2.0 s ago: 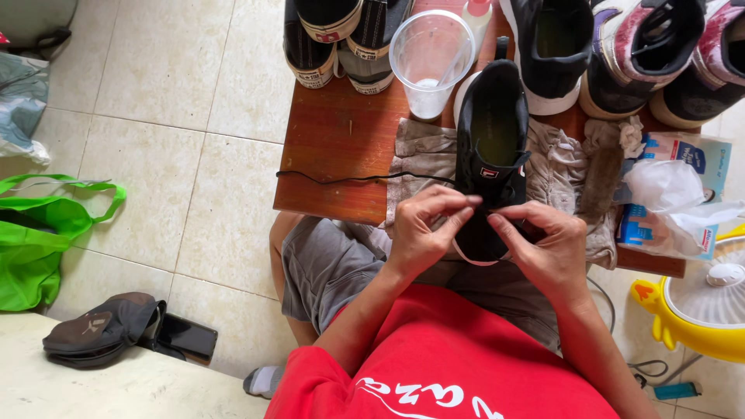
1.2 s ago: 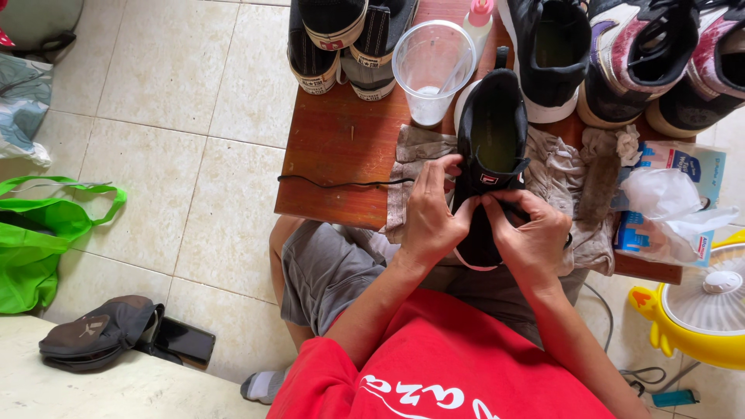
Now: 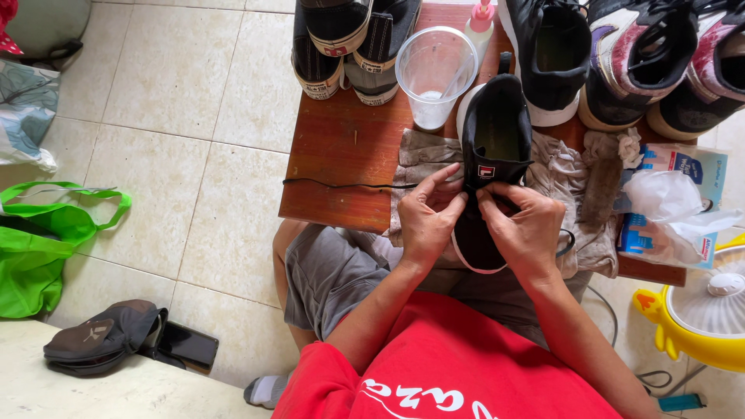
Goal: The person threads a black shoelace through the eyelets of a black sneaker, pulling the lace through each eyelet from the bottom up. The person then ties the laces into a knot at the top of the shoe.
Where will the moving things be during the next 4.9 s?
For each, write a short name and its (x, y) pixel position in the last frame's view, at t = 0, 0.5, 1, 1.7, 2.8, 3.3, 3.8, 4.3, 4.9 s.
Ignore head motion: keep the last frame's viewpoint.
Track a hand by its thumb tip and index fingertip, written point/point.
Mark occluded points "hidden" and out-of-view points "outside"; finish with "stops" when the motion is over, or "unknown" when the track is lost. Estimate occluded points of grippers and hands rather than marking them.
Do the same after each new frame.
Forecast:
left hand: (468, 194)/(460, 165) (458, 186)/(455, 172) (411, 178)/(436, 165) (425, 194)/(432, 166) (417, 167)/(421, 164) (457, 182)/(456, 180) (405, 157)/(404, 163) (451, 181)/(451, 176) (449, 178)/(450, 176)
right hand: (482, 192)/(482, 190) (477, 193)/(480, 185) (484, 206)/(491, 192) (492, 210)/(504, 194) (520, 224)/(526, 199) (514, 211)/(512, 194) stops

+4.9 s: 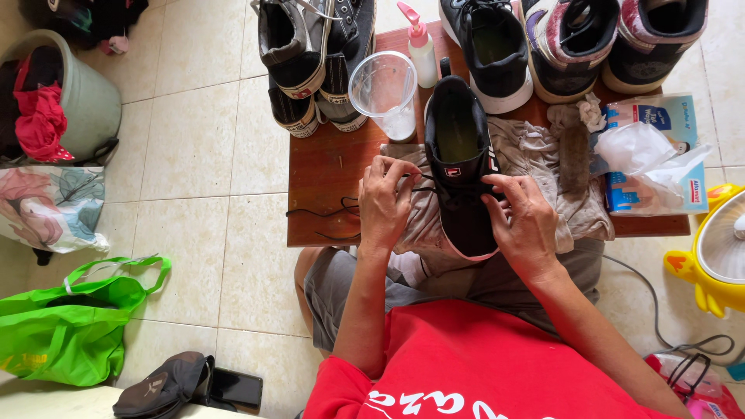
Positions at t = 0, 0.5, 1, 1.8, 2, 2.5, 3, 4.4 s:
black shoelace: (445, 190) (444, 193) (450, 211) (451, 229) (453, 229) (452, 223) (457, 216) (476, 201)
left hand: (419, 177)/(418, 175) (434, 201)/(431, 190) (457, 249)/(458, 236) (423, 309)/(406, 299) (423, 290)/(406, 281) (442, 226)/(438, 220) (462, 220)/(462, 215) (477, 207)/(482, 190)
right hand: (484, 196)/(485, 179) (486, 196)/(487, 177) (449, 231)/(441, 216) (465, 229)/(456, 223) (463, 231)/(454, 225) (463, 240)/(460, 202) (460, 224)/(457, 220) (510, 190)/(496, 212)

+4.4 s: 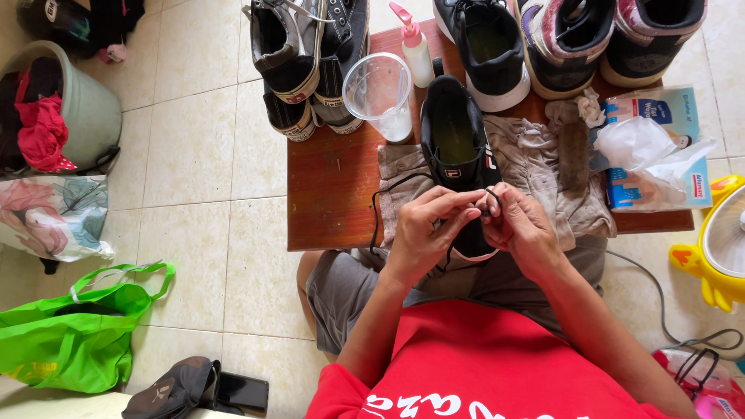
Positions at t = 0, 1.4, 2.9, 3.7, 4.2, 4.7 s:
black shoelace: (475, 203) (473, 189) (480, 172) (480, 179) (486, 168) (483, 174)
left hand: (476, 209)/(480, 192) (464, 185)/(467, 185) (458, 195)/(455, 177) (462, 200)/(459, 179) (456, 213)/(449, 186) (462, 224)/(438, 177)
right hand: (509, 190)/(495, 212) (483, 176)/(486, 168) (579, 144)/(590, 148) (489, 174)/(493, 171) (596, 146)/(610, 120) (520, 161)/(522, 160)

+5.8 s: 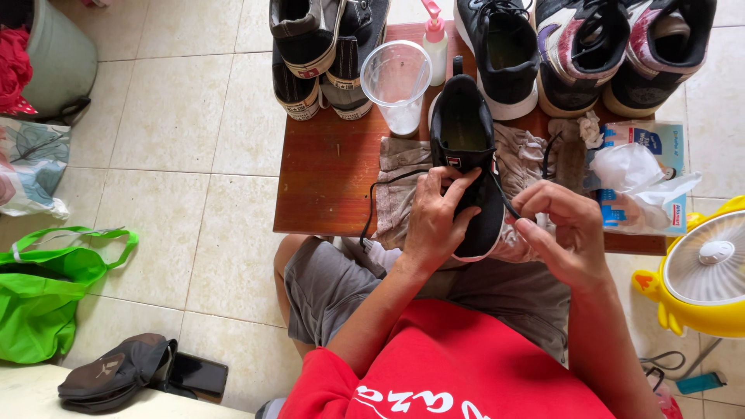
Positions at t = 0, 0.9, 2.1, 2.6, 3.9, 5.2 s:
black shoelace: (491, 184) (480, 224) (478, 196) (470, 195) (446, 183) (446, 180)
left hand: (479, 210)/(478, 170) (477, 224)/(475, 222) (473, 166)/(471, 155) (450, 180)/(435, 151) (439, 175)/(435, 160) (415, 161)/(418, 163)
right hand: (513, 222)/(519, 229) (694, 336)/(631, 315) (476, 219)/(478, 208) (474, 209)/(468, 188) (447, 168)/(448, 170) (473, 186)/(478, 166)

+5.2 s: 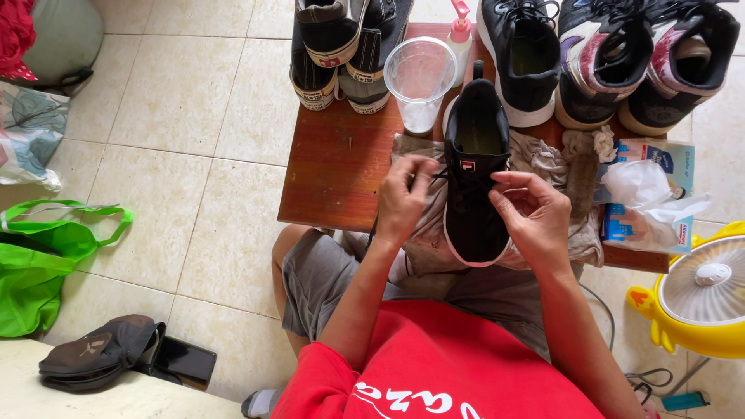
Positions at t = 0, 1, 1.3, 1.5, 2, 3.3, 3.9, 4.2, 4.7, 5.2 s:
left hand: (432, 162)/(434, 165) (452, 171)/(450, 159) (434, 166)/(429, 168) (377, 149)/(380, 155) (447, 174)/(451, 155) (445, 170)/(438, 170) (434, 169)/(432, 169) (439, 170)/(436, 169) (447, 170)/(447, 167) (451, 172)/(447, 159)
right hand: (488, 192)/(495, 173) (501, 212)/(519, 180) (499, 213)/(517, 181) (499, 213)/(519, 182) (499, 212)/(514, 180) (499, 180)/(501, 174) (504, 175)/(503, 168) (507, 181)/(511, 176) (496, 178)/(496, 176) (514, 172)/(516, 167)

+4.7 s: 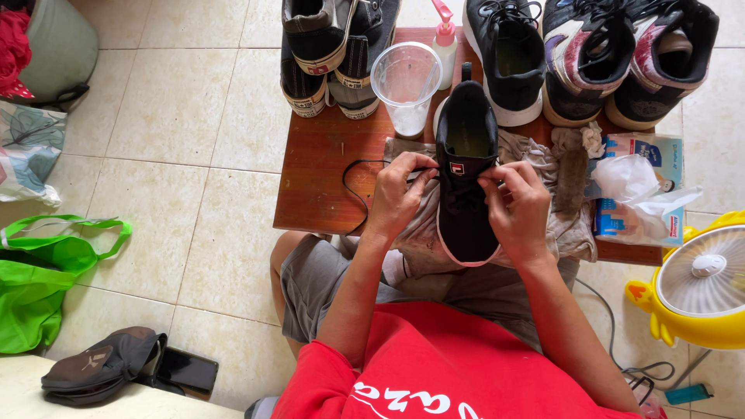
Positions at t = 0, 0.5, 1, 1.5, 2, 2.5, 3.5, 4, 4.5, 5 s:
black shoelace: (456, 185) (456, 184) (459, 186) (458, 184) (451, 184) (445, 182) (440, 184) (447, 188) (445, 189) (446, 181)
right hand: (484, 175)/(485, 173) (502, 168)/(505, 163) (486, 180)/(494, 168) (482, 178)/(483, 181) (464, 178)/(466, 174) (457, 173)/(455, 172) (460, 179)/(456, 177) (473, 187)/(476, 180) (469, 188)/(472, 183) (473, 171)/(468, 176)

